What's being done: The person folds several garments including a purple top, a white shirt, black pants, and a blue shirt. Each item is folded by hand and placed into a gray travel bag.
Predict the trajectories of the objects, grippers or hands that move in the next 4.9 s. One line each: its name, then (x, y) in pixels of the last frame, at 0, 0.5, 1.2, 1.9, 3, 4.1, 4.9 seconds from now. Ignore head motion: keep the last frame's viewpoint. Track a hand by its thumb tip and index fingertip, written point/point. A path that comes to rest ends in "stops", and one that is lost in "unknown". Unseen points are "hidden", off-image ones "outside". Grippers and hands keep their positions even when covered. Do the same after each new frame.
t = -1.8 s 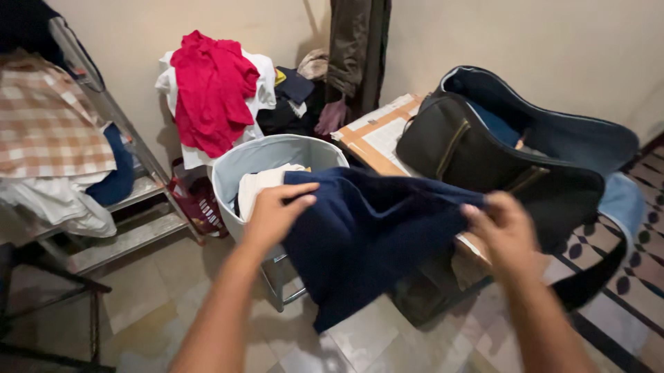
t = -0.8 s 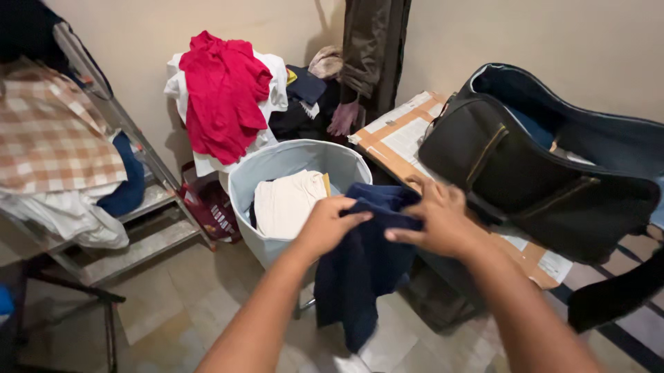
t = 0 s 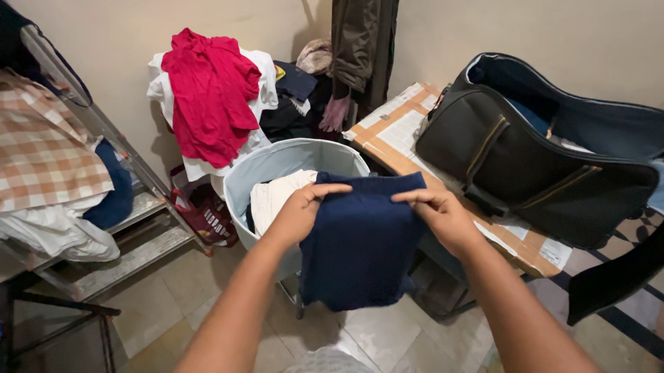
navy blue pants: (363, 240) (350, 261) (349, 251) (341, 258) (343, 269) (357, 259) (351, 256)
left hand: (325, 199)/(347, 187) (324, 229)/(336, 203) (307, 223)/(320, 218) (305, 243)/(313, 217) (311, 247)/(310, 209) (307, 238)/(306, 218) (318, 238)/(315, 198)
right hand: (404, 210)/(393, 202) (403, 226)/(388, 209) (387, 217)/(379, 210) (386, 232)/(380, 220) (386, 249)/(375, 222) (389, 236)/(389, 231) (395, 236)/(390, 223)

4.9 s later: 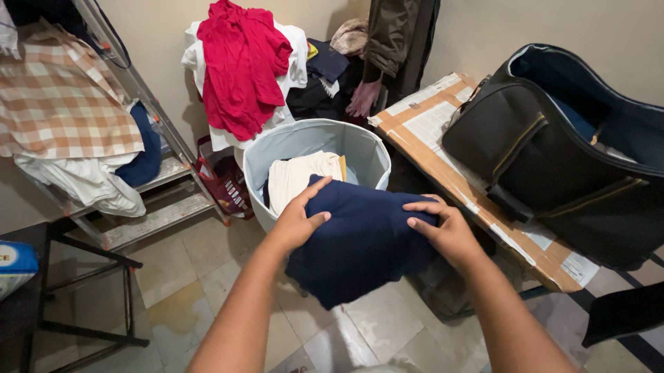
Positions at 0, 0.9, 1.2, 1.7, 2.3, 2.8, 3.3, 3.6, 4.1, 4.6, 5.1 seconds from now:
navy blue pants: (361, 240) (363, 246) (363, 249) (366, 246) (367, 248) (354, 246) (372, 263) (366, 273) (372, 268) (376, 268) (384, 279)
left hand: (329, 218)/(331, 177) (329, 214)/(322, 193) (324, 203)/(333, 187) (333, 237)/(326, 208) (331, 228)/(324, 209) (324, 211)/(326, 210) (358, 269)/(368, 225) (343, 262)/(357, 237) (344, 261)/(360, 234) (339, 271)/(351, 219) (361, 283)/(367, 263)
right hand: (408, 225)/(405, 211) (419, 227)/(419, 216) (425, 215)/(422, 213) (417, 251)/(410, 212) (442, 241)/(424, 210) (395, 249)/(387, 217) (400, 254)/(389, 234) (428, 243)/(411, 226) (402, 258)/(393, 239) (405, 262)/(398, 244) (412, 269)/(405, 250)

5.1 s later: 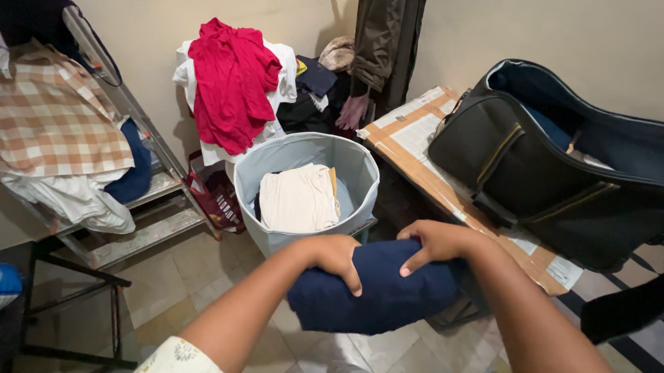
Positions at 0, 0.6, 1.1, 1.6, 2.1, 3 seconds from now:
navy blue pants: (376, 287) (361, 287) (369, 286) (381, 288) (346, 283) (377, 282)
left hand: (353, 292)/(359, 272) (348, 288)/(355, 242) (334, 279)/(350, 274) (351, 288)/(371, 242) (370, 277)/(370, 262) (343, 276)/(356, 253)
right hand: (403, 277)/(396, 258) (389, 275)/(367, 239) (410, 281)/(396, 266) (415, 271)/(402, 265) (395, 288)/(371, 235) (403, 272)/(392, 260)

